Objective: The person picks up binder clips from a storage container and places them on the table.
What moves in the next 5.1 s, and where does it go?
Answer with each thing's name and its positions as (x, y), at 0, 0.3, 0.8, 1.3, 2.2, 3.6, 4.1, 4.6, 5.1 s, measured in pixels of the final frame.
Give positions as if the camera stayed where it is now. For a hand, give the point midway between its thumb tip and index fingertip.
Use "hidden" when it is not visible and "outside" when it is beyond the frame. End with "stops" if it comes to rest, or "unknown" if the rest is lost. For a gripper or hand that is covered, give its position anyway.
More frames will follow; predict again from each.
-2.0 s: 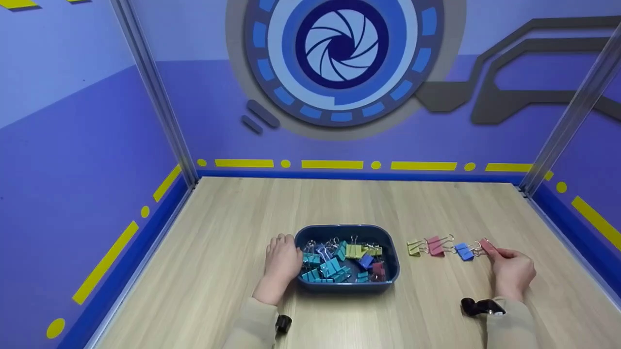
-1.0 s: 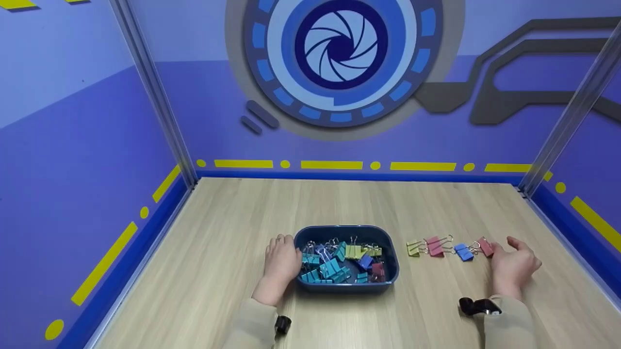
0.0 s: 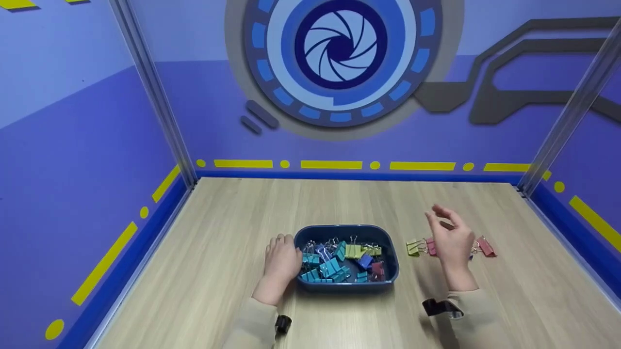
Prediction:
teal binder clip: (341, 274) (341, 274) (341, 274) (341, 273) (346, 267) (346, 249) (367, 234) (406, 232) (403, 245)
right hand: (433, 213) (386, 230) (347, 271) (356, 276) (354, 262) (357, 248) (380, 233) (417, 230) (412, 244)

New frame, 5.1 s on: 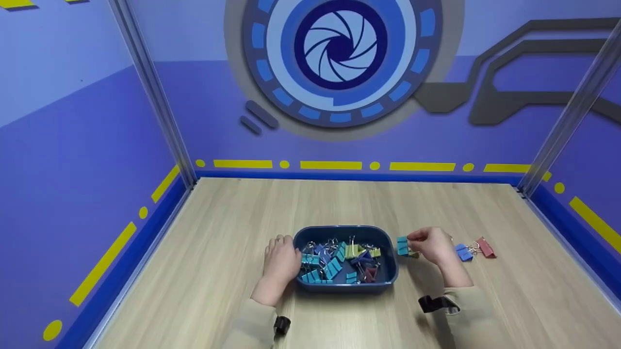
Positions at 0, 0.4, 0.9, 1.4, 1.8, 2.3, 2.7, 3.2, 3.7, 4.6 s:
right hand: (411, 245) (401, 244) (403, 238) (401, 229) (385, 235) (372, 239) (358, 240) (362, 248) (361, 249) (369, 238)

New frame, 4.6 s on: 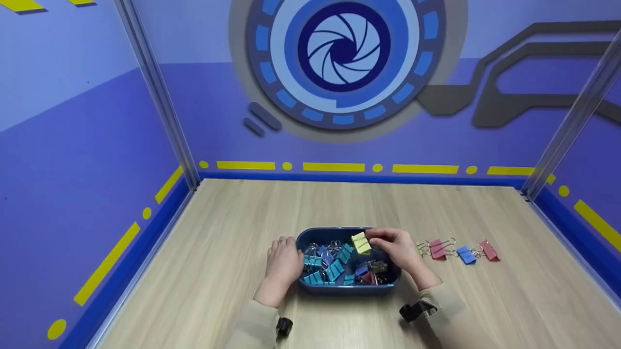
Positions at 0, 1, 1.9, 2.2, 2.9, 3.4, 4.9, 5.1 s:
large yellow binder clip: (361, 243) (399, 239) (406, 267) (407, 265) stops
right hand: (371, 240) (412, 238) (413, 262) (413, 258) (415, 252) (414, 244) (373, 264) (374, 266)

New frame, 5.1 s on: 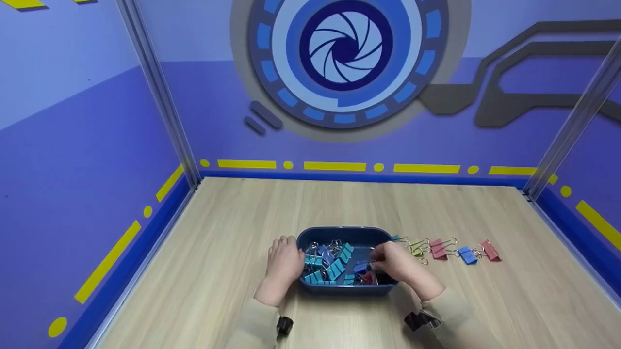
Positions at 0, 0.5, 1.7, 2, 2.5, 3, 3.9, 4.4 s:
blue binder clip: (361, 268) (360, 266) (361, 247) (371, 244) (399, 245) (430, 258) (435, 265) (434, 263)
right hand: (375, 266) (373, 261) (377, 246) (388, 244) (415, 245) (445, 257) stops

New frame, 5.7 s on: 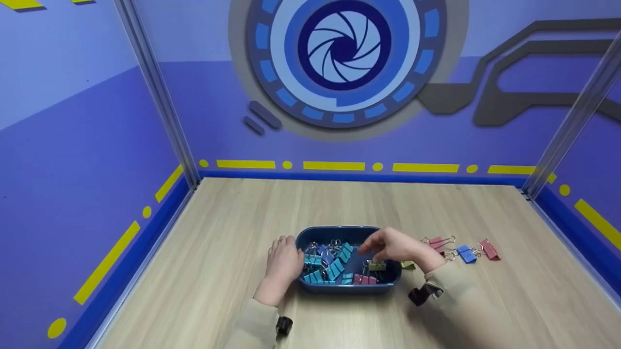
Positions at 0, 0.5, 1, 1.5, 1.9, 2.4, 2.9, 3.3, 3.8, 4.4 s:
large pink binder clip: (365, 279) (365, 279) (364, 279) (361, 278) (361, 276) (355, 263) (360, 248) (375, 244) (430, 244) (475, 261)
right hand: (370, 260) (368, 271) (369, 275) (370, 274) (370, 271) (366, 261) (372, 248) (390, 245) (442, 246) (487, 263)

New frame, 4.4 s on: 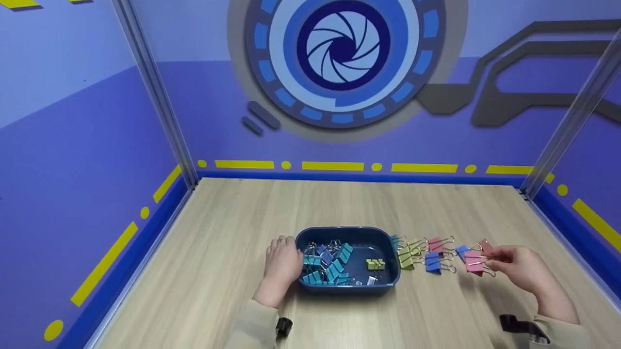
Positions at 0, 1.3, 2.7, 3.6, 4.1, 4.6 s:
small yellow binder clip: (376, 264) (376, 264) (376, 264) (376, 264) (367, 263) (357, 268)
right hand: (486, 263) (476, 266) (437, 254) (382, 261) (376, 262) (366, 265)

